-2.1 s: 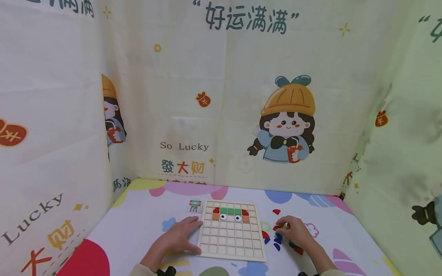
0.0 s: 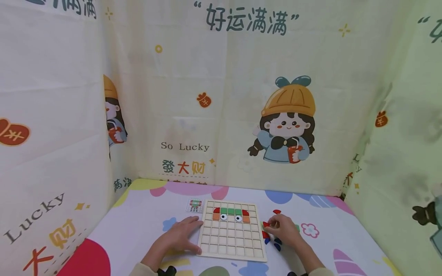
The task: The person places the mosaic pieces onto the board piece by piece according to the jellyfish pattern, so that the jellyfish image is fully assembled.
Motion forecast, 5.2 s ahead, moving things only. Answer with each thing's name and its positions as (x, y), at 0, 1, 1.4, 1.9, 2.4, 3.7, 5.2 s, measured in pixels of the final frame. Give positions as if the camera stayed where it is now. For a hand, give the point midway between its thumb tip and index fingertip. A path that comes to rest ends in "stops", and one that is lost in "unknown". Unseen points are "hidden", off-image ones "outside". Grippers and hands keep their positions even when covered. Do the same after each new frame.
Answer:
red quarter-circle mosaic piece: (266, 225) (235, 223) (224, 224) (218, 224) stops
right hand: (267, 230) (234, 227) (224, 229) (216, 228) (216, 227) (235, 225) (296, 235)

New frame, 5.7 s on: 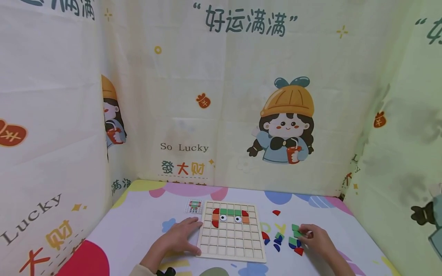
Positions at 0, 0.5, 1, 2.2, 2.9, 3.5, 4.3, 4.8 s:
green square mosaic piece: (298, 234) (296, 235) (295, 235) (250, 228) (239, 227) stops
right hand: (301, 238) (300, 239) (297, 238) (251, 232) (241, 232) (240, 231) (274, 232) (283, 239)

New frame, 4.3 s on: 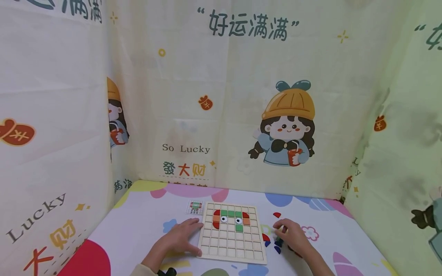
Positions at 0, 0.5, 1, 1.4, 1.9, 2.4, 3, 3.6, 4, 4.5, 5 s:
green square mosaic piece: (279, 238) (279, 238) (279, 238) (281, 235) (281, 236) (270, 232) (244, 228) (233, 228) stops
right hand: (275, 233) (284, 240) (278, 241) (280, 239) (282, 240) (270, 235) (243, 232) (233, 232) (232, 232) (232, 231) (258, 231)

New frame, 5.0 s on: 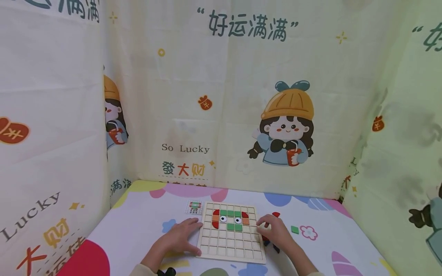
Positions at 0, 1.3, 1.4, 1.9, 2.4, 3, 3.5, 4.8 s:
green square mosaic piece: hidden (291, 237) (290, 237) (280, 235) (259, 230) (233, 227) (224, 226) (223, 226)
right hand: (258, 231) (290, 244) (290, 244) (282, 240) (260, 234) (235, 231) (224, 230) (256, 223)

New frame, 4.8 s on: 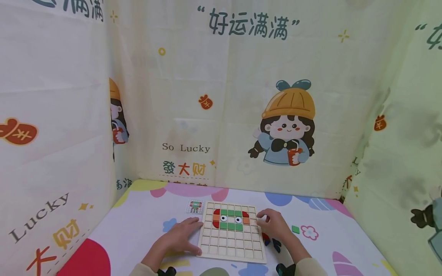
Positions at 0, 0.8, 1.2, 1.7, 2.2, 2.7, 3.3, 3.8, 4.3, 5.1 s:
red quarter-circle mosaic piece: hidden (276, 214) (275, 219) (274, 222) (271, 225) (268, 227) (268, 226) (265, 225) (253, 226) (248, 228)
right hand: (257, 223) (272, 220) (273, 222) (275, 226) (273, 227) (270, 229) (266, 230) (263, 230) (250, 231) (249, 230)

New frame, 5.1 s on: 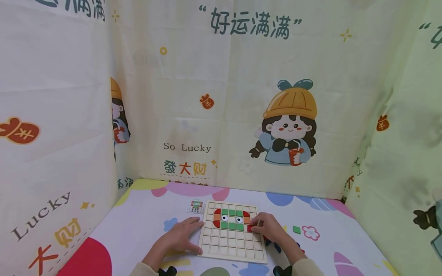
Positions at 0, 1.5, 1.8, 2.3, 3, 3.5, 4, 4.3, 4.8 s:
red quarter-circle mosaic piece: (266, 237) (266, 237) (265, 236) (266, 232) (262, 231) (248, 233) (241, 234) stops
right hand: (250, 230) (263, 233) (264, 237) (264, 237) (259, 236) (245, 239) (238, 239) stops

